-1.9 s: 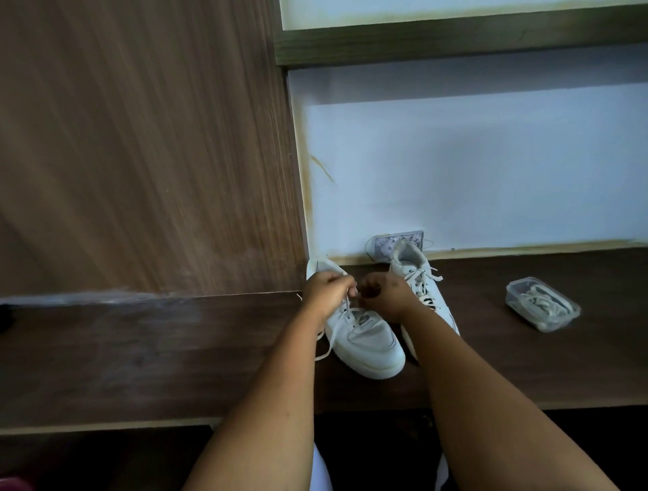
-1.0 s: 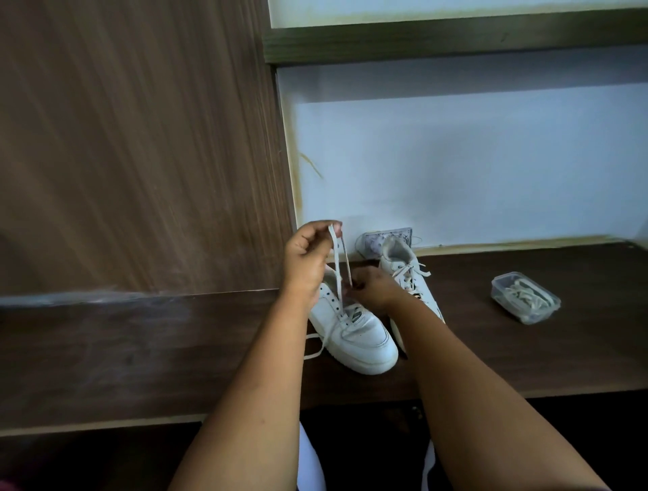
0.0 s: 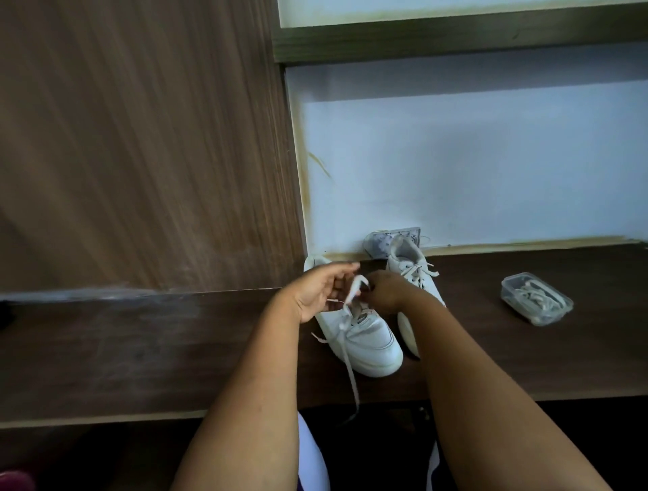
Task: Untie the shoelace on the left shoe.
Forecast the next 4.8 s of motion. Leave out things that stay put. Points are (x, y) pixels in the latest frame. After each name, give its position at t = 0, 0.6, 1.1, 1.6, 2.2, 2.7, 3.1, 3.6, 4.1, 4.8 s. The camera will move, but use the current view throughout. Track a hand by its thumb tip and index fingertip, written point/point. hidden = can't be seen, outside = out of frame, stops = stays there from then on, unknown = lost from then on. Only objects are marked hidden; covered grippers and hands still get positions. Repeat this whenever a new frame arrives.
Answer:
white sneaker: (358, 329) (360, 330) (360, 329) (356, 320) (352, 325) (348, 330) (345, 326) (347, 332) (343, 330) (327, 322)
white shoelace: (348, 316) (345, 332) (347, 328) (340, 316) (337, 317) (338, 332) (328, 318) (331, 331) (333, 324) (291, 303)
left hand: (356, 270)/(357, 285) (353, 308)/(355, 305) (352, 307)/(353, 307) (334, 297)/(341, 303) (334, 270)/(336, 273) (353, 301)/(349, 305) (324, 255)/(324, 252) (338, 302)/(342, 301) (336, 300)/(340, 295) (307, 249)/(306, 259)
right hand: (359, 295)/(361, 297) (376, 305)/(395, 324) (350, 287)/(370, 300) (367, 295)/(373, 300) (361, 296)/(366, 303) (352, 297)/(365, 304) (356, 297)/(361, 304) (350, 322)/(362, 321) (356, 286)/(356, 288) (340, 289)/(348, 297)

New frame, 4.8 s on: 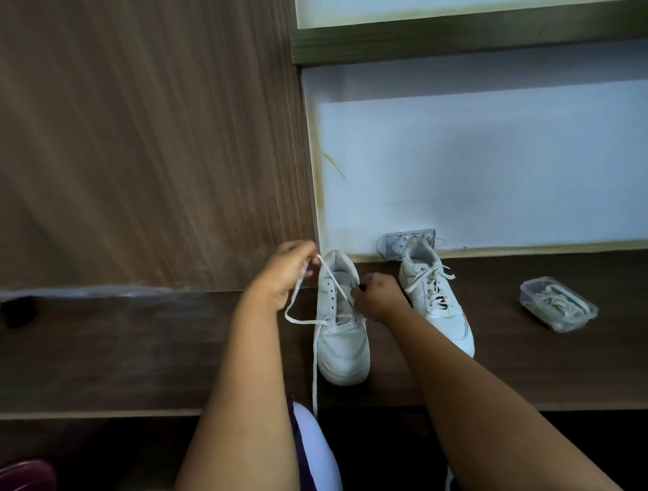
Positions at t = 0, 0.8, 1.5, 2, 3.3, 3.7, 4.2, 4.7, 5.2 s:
white sneaker: (341, 324) (352, 329) (360, 325) (363, 325) (356, 316) (360, 318) (359, 317) (363, 322) (359, 317)
white shoelace: (306, 304) (333, 330) (343, 326) (346, 326) (310, 302) (353, 308) (327, 324) (335, 342) (305, 260)
left hand: (322, 250)/(322, 260) (340, 297)/(336, 302) (335, 298)/(342, 306) (342, 297)/(346, 306) (300, 259)/(304, 260) (357, 293)/(338, 278) (341, 268)/(345, 274) (355, 303)/(353, 314) (273, 212)/(280, 221)
right hand: (354, 290)/(363, 299) (345, 306)/(347, 305) (351, 299)/(353, 298) (353, 296)/(352, 290) (355, 304)/(368, 288) (356, 305)/(369, 290) (357, 305)/(371, 291) (357, 304)/(371, 292) (356, 299)/(371, 282)

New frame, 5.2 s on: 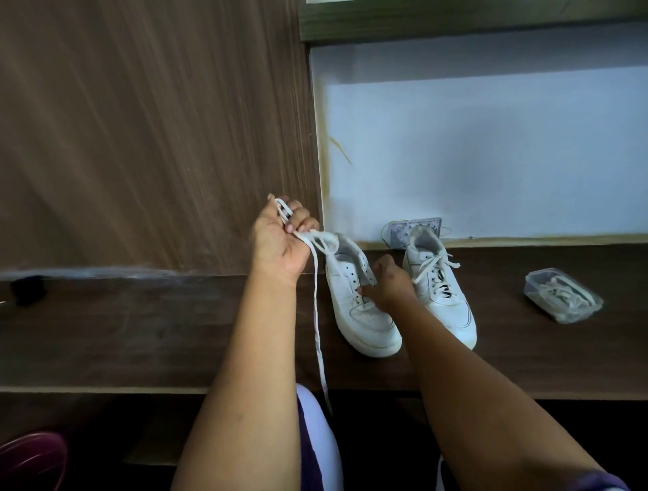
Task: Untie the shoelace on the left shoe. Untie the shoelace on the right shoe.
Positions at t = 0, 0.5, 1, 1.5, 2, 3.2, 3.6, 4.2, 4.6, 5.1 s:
white sneaker: (439, 288) (439, 288) (439, 288) (439, 288) (439, 288) (444, 303) (445, 308) (445, 308) (452, 317) (451, 319)
white shoelace: (310, 243) (311, 246) (313, 268) (298, 285) (251, 320) (258, 318) stops
white shoelace: (436, 269) (436, 269) (436, 269) (436, 269) (436, 269) (436, 269) (439, 277) (431, 283) (445, 274) (452, 293)
left hand: (278, 196)/(285, 204) (271, 190)/(278, 209) (322, 218)/(298, 215) (304, 256)/(305, 268) (254, 310)/(232, 300) (443, 266)/(424, 256) (437, 273)/(433, 276) (417, 280)/(415, 283) (443, 278)/(440, 263) (439, 266)/(442, 264)
right hand: (360, 285)/(375, 269) (336, 267)/(329, 278) (344, 221)/(340, 248) (314, 234)/(312, 244) (278, 320)/(255, 310) (452, 327)/(465, 315) (456, 254)/(458, 258) (447, 276)/(453, 272) (450, 235)/(451, 236) (467, 273)/(473, 280)

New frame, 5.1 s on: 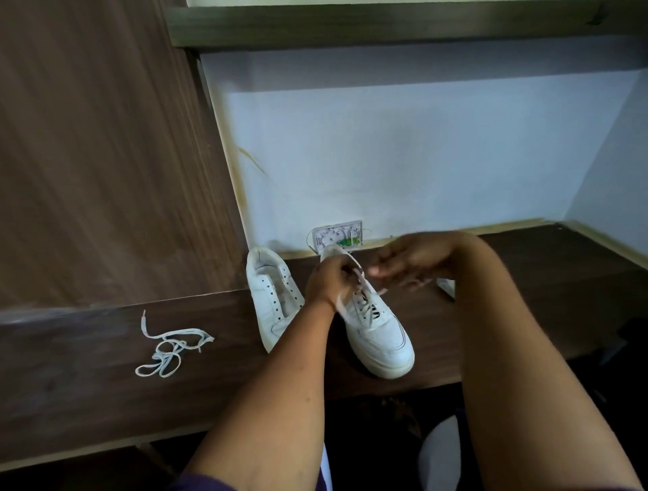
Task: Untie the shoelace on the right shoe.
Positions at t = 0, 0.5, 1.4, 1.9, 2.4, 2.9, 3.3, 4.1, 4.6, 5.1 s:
white shoelace: (366, 296) (361, 311) (363, 296) (360, 297) (363, 295) (360, 299) (357, 297) (357, 289) (367, 296) (362, 296)
left hand: (354, 270)/(357, 267) (342, 286)/(350, 279) (333, 247)/(337, 263) (348, 270)/(336, 273) (348, 268)/(340, 280) (349, 276)/(342, 281) (352, 270)/(348, 280) (340, 255)/(327, 277) (344, 277)/(352, 270) (342, 288)/(345, 273)
right hand: (372, 276)/(380, 282) (363, 282)/(356, 277) (371, 263)/(363, 263) (353, 276)/(360, 274) (363, 296)/(376, 294) (351, 268)/(349, 265) (364, 267)/(355, 276) (353, 263)/(360, 267) (367, 260)/(361, 267) (351, 268)/(352, 271)

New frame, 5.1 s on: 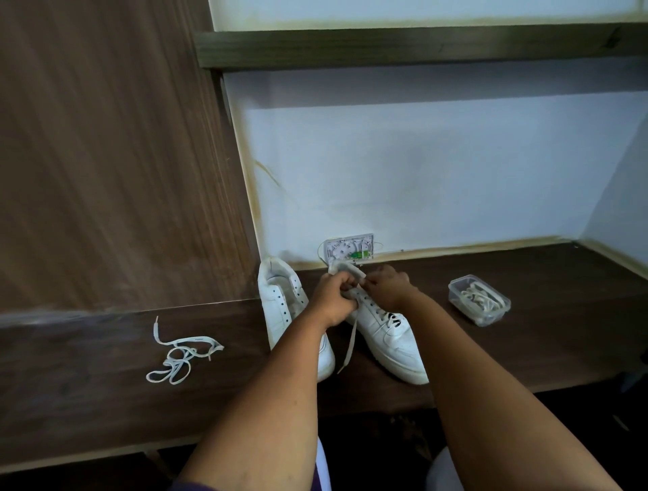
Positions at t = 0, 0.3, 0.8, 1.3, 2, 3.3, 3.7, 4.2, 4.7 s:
white sneaker: (387, 330) (386, 331) (377, 327) (376, 330) (369, 339) (371, 341) (363, 342) stops
white shoelace: (373, 310) (373, 309) (362, 302) (368, 310) (381, 314) (359, 311) (353, 306) (358, 329) (344, 303)
left hand: (353, 301)/(356, 285) (350, 300)/(360, 279) (340, 291)/(347, 283) (340, 300)/(346, 287) (363, 298)/(352, 272) (342, 276)/(351, 280) (335, 262)/(343, 279) (358, 287)/(361, 286) (290, 231)/(296, 234)
right hand: (362, 282)/(363, 284) (363, 263)/(368, 286) (365, 274)/(359, 272) (367, 252)/(373, 252) (377, 257)/(375, 267) (365, 291)/(368, 275) (361, 292)/(364, 276) (363, 292)/(370, 279) (368, 290)/(355, 285)

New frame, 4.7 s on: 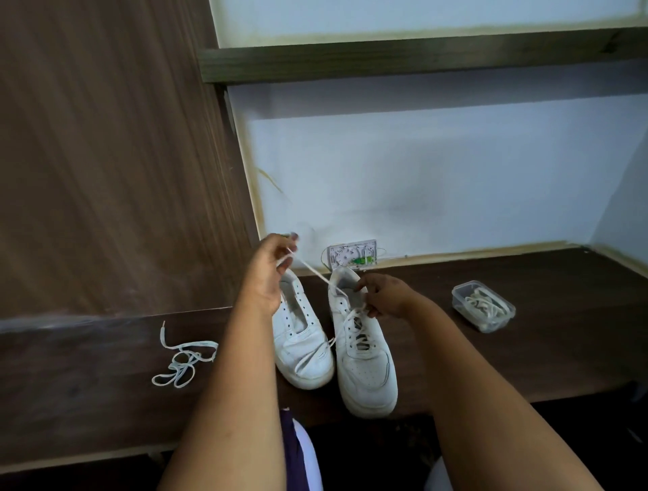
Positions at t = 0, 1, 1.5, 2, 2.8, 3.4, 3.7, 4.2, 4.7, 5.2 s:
white shoelace: (342, 309) (361, 330) (353, 328) (358, 337) (352, 335) (349, 335) (342, 342) (349, 337) (336, 320) (355, 332)
left hand: (289, 238)/(295, 240) (363, 314)/(382, 302) (357, 310)/(343, 316) (346, 312)/(340, 312) (349, 316)/(344, 320) (350, 314)/(345, 314) (337, 290)/(326, 332) (349, 306)/(349, 309) (310, 278)/(308, 273) (358, 307)/(357, 308)
right hand: (369, 296)/(356, 291) (360, 276)/(350, 300) (358, 290)/(356, 284) (344, 298)/(357, 306) (349, 299)/(354, 307) (349, 298)/(351, 301) (347, 300)/(349, 300) (353, 308)/(367, 320) (363, 313)/(372, 316) (367, 315)/(355, 307)

